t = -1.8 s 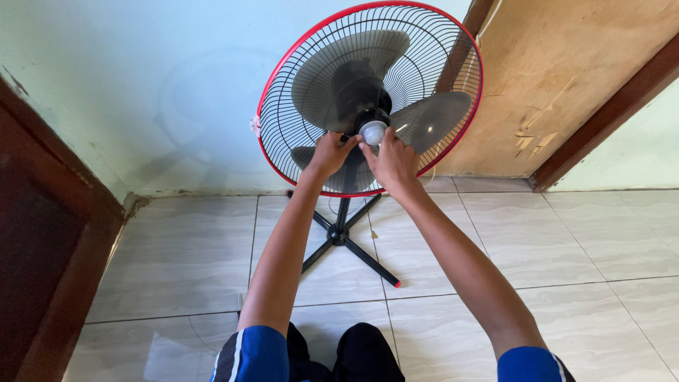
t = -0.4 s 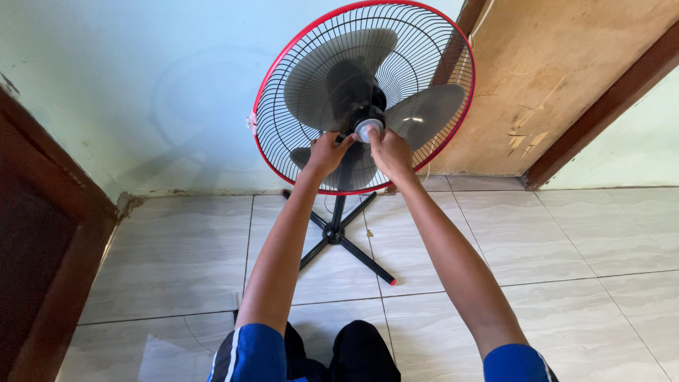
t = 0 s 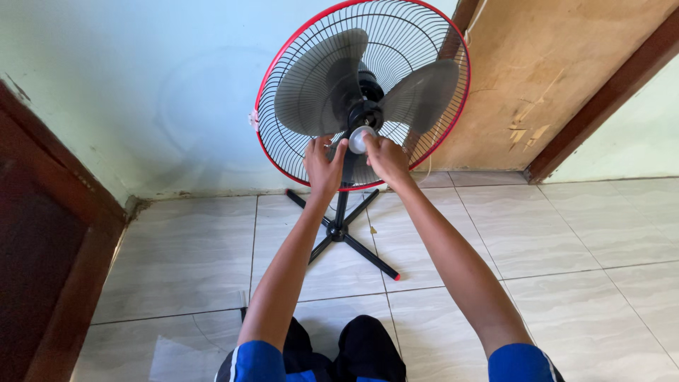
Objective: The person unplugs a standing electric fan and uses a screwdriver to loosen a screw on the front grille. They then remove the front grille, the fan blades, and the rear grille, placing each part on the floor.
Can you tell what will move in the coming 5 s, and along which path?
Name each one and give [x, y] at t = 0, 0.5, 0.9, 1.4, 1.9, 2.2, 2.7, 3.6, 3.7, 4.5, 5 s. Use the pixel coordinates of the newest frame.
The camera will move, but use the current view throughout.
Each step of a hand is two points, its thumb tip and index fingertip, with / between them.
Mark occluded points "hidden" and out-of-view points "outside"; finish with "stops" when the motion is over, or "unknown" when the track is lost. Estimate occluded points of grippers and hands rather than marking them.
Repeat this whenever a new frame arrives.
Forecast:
white plastic blade cap: [362, 139] [377, 215] [491, 343] outside outside outside outside outside outside hidden hidden
left hand: [347, 143]/[336, 139] [374, 204]/[379, 206] [484, 325]/[489, 331] outside outside outside outside outside outside [482, 329]/[483, 307] [419, 270]/[411, 247]
right hand: [364, 133]/[367, 158] [384, 204]/[394, 214] [496, 338]/[496, 334] outside outside outside outside outside outside [502, 326]/[489, 310] [427, 263]/[416, 248]

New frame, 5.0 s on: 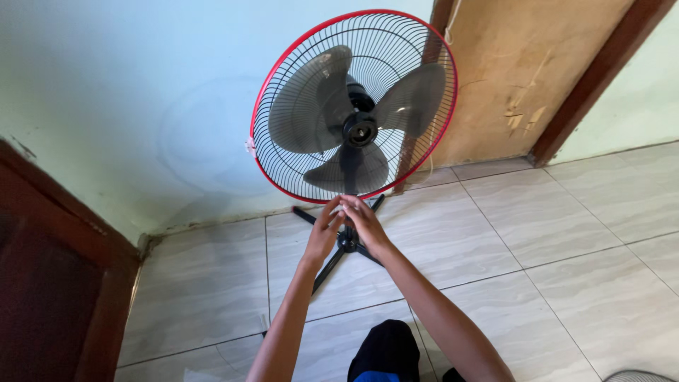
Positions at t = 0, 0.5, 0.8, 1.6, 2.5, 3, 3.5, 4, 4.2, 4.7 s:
grey three-blade fan propeller: [360, 129] [360, 129] [382, 96] [384, 97] [387, 101] [384, 105] [385, 108] [382, 111] stops
left hand: [343, 212]/[339, 196] [339, 137]/[334, 133] [355, 132]/[352, 116] [349, 129]/[355, 103] [345, 127]/[355, 104] [344, 133]/[346, 100] [347, 137]/[345, 99] [345, 138]/[340, 117] [344, 137]/[340, 116] [342, 138]/[340, 109]
right hand: [348, 203]/[342, 195] [362, 131]/[370, 127] [358, 130]/[364, 126] [356, 131]/[366, 129] [356, 129]/[364, 126] [353, 134]/[364, 127] stops

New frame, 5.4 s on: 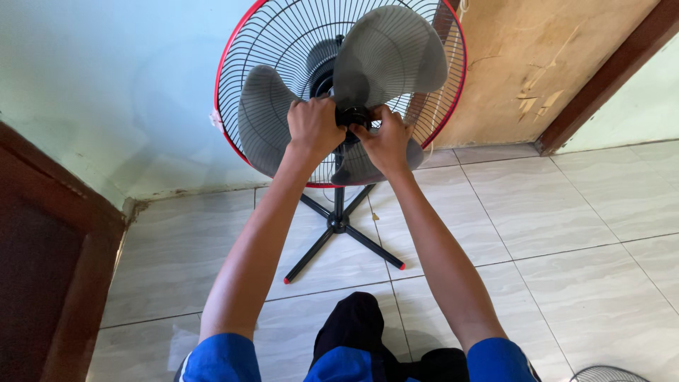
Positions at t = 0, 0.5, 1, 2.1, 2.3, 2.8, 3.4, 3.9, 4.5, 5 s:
grey three-blade fan propeller: [353, 117] [359, 124] [472, 178] outside outside outside outside outside outside hidden
left hand: [341, 128]/[330, 116] [347, 132]/[337, 124] [453, 175]/[456, 158] outside outside outside outside outside outside [452, 236]/[456, 224]
right hand: [351, 128]/[368, 119] [358, 131]/[374, 122] [465, 179]/[484, 179] outside outside outside outside outside outside [477, 230]/[460, 221]

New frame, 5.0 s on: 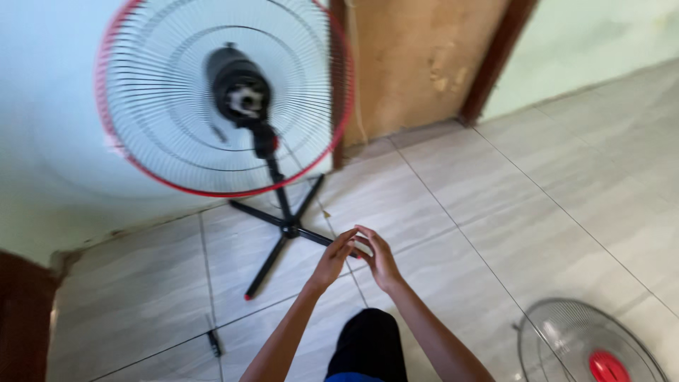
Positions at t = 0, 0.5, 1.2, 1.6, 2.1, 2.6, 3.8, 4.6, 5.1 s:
white plastic grille lock nut: [245, 101] [245, 101] [245, 101] [266, 89] [263, 95] [265, 106] [261, 101] stops
left hand: [354, 243]/[357, 230] [252, 226]/[252, 211] [191, 168]/[188, 155] [117, 104]/[77, 95] [115, 103]/[105, 96] [116, 103]/[108, 101] stops
right hand: [373, 233]/[359, 227] [261, 210]/[251, 206] [218, 124]/[237, 117] [211, 77]/[237, 74] [209, 79]/[231, 74] [207, 79]/[230, 72] [231, 88]/[225, 69] [210, 78]/[225, 67] [219, 89]/[218, 67]

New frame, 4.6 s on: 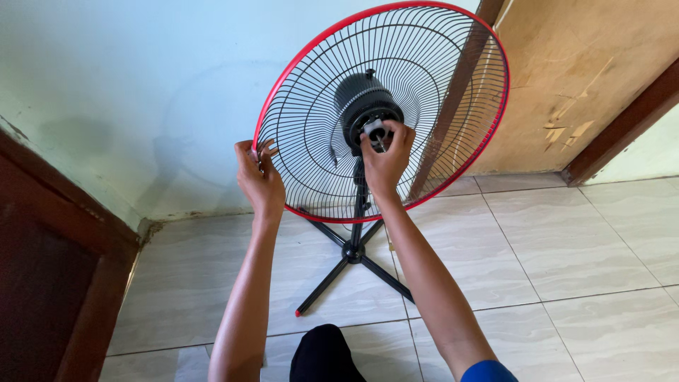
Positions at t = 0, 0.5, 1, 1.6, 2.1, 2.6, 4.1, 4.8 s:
right hand: [362, 134]/[384, 124] [368, 148]/[378, 126] [361, 136]/[386, 127] [365, 145]/[372, 123] [359, 135]/[386, 128] [365, 144]/[372, 119] [360, 135]/[381, 123] [340, 138]/[348, 117]

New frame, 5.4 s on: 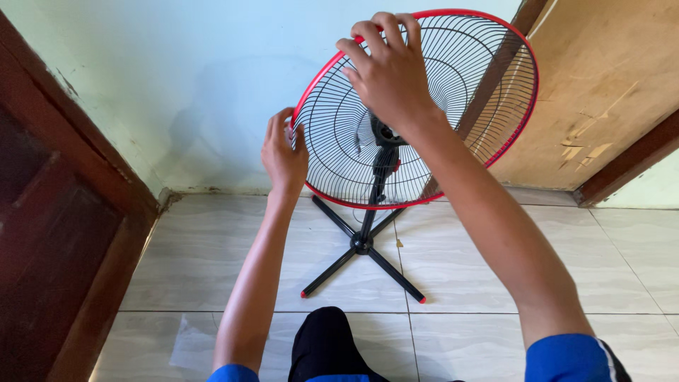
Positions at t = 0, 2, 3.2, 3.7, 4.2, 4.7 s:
red plastic rim ring: [414, 108] [395, 113] [460, 147] [677, 275] outside outside
left hand: [301, 122]/[292, 109] [330, 44]/[331, 39] [384, 109]/[393, 88] [546, 201]/[559, 195] outside outside
right hand: [344, 68]/[343, 48] [380, 47]/[377, 19] [562, 91]/[554, 95] outside outside outside

